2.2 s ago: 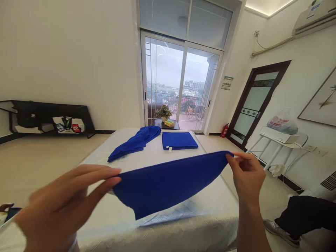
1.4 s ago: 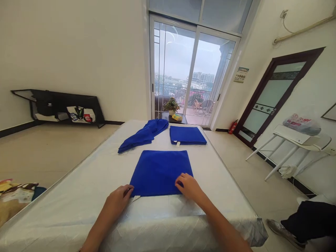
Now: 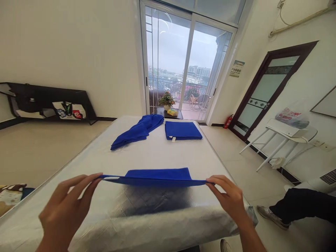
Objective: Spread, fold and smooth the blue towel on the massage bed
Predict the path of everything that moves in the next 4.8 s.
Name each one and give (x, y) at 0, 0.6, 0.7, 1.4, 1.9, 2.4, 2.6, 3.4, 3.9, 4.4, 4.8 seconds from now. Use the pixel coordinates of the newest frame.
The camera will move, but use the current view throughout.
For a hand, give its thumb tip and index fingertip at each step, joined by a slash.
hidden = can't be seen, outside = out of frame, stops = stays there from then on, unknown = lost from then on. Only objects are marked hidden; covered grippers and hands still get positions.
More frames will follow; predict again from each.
blue towel: (156, 178) (165, 136) (163, 138) (162, 165) stops
left hand: (98, 181)/(100, 173) (125, 118)/(126, 118) (125, 130)/(125, 129) (131, 185)/(131, 186) (128, 189)/(130, 189) (181, 175)/(181, 171) (187, 178)/(186, 167) (143, 186)/(141, 174) (185, 165)/(182, 156) (149, 164)/(143, 156) (148, 164)/(141, 156)
right hand: (209, 184)/(206, 180) (205, 127)/(204, 127) (204, 138)/(203, 136) (195, 183)/(191, 183) (185, 175)/(184, 173) (183, 177)/(185, 168) (184, 178)/(185, 167) (179, 163)/(183, 157) (182, 163)/(184, 156) (181, 162)/(184, 156) (178, 152)/(182, 147)

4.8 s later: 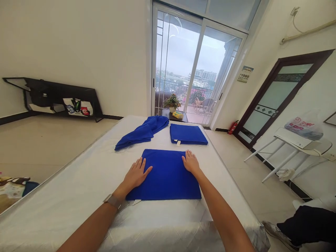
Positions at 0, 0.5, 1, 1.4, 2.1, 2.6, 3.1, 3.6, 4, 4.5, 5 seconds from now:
left hand: (151, 168)/(145, 159) (149, 170)/(145, 161) (183, 159)/(182, 154) (167, 159)/(169, 155) (155, 155)/(151, 149) (155, 155)/(150, 149) (148, 150)/(147, 149) (146, 151)/(146, 151) (147, 150)/(145, 150) (147, 149)/(145, 149) (146, 146)/(146, 146)
right hand: (183, 157)/(186, 152) (183, 157)/(186, 152) (184, 157)/(185, 152) (184, 157)/(186, 152) (184, 157)/(186, 152) (185, 155)/(187, 151) (190, 152)/(190, 150) (190, 152)/(189, 152) (191, 152)/(189, 151) (189, 151)/(190, 151) (190, 150)/(194, 147)

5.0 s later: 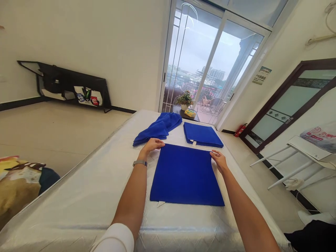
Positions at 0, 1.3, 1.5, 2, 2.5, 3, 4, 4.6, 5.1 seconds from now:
blue towel: (186, 174) hidden hidden (237, 230) (189, 185) stops
left hand: (167, 145)/(164, 144) (177, 150)/(169, 134) (173, 168)/(165, 154) (171, 141)/(167, 133) (165, 152)/(164, 149) (163, 151)/(164, 149) (164, 153)/(162, 152) (206, 166)/(204, 161) (172, 158)/(165, 151)
right hand: (210, 153)/(212, 150) (309, 175)/(308, 168) outside/(335, 184) (254, 161)/(249, 158) (209, 157)/(206, 157) (211, 158)/(206, 156) (202, 163)/(204, 157) stops

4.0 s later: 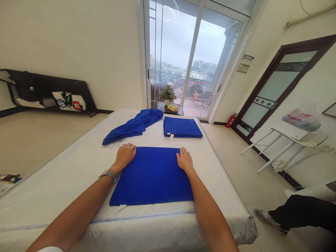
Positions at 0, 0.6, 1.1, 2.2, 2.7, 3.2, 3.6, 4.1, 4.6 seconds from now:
left hand: (136, 148)/(136, 148) (180, 156)/(181, 151) (145, 152)/(140, 146) (160, 157)/(157, 148) (167, 161)/(164, 152) (142, 160)/(137, 151) (139, 158)/(134, 151) (143, 157)/(141, 148) (187, 163)/(187, 156)
right hand: (178, 153)/(181, 148) (178, 155)/(181, 148) (178, 153)/(182, 148) (178, 159)/(183, 153) (179, 159)/(183, 153) (180, 160)/(183, 153) (186, 158)/(187, 153) (186, 157)/(186, 151) (180, 167)/(180, 156)

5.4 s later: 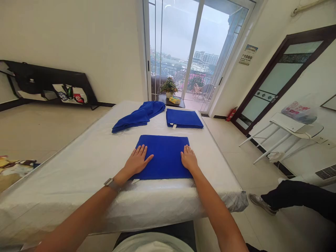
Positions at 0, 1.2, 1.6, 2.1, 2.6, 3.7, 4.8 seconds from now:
left hand: (152, 156)/(146, 147) (185, 163)/(183, 153) (145, 167)/(146, 155) (152, 166)/(151, 154) (183, 173)/(183, 160) (150, 172)/(143, 158) (147, 174)/(140, 158)
right hand: (181, 152)/(185, 146) (184, 162)/(186, 154) (183, 161)/(186, 154) unknown

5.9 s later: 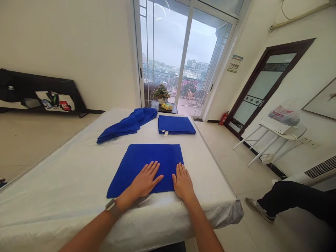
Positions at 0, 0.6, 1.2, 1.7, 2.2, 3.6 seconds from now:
left hand: (160, 178)/(159, 164) (134, 183)/(130, 167) (175, 165)/(172, 155) (149, 159)/(144, 151) (138, 158)/(132, 150) (164, 151)/(162, 145)
right hand: (174, 174)/(178, 164) (173, 167)/(177, 159) (174, 160)/(176, 153) (174, 159)/(177, 153) (172, 151)/(176, 146) (173, 149)/(176, 144)

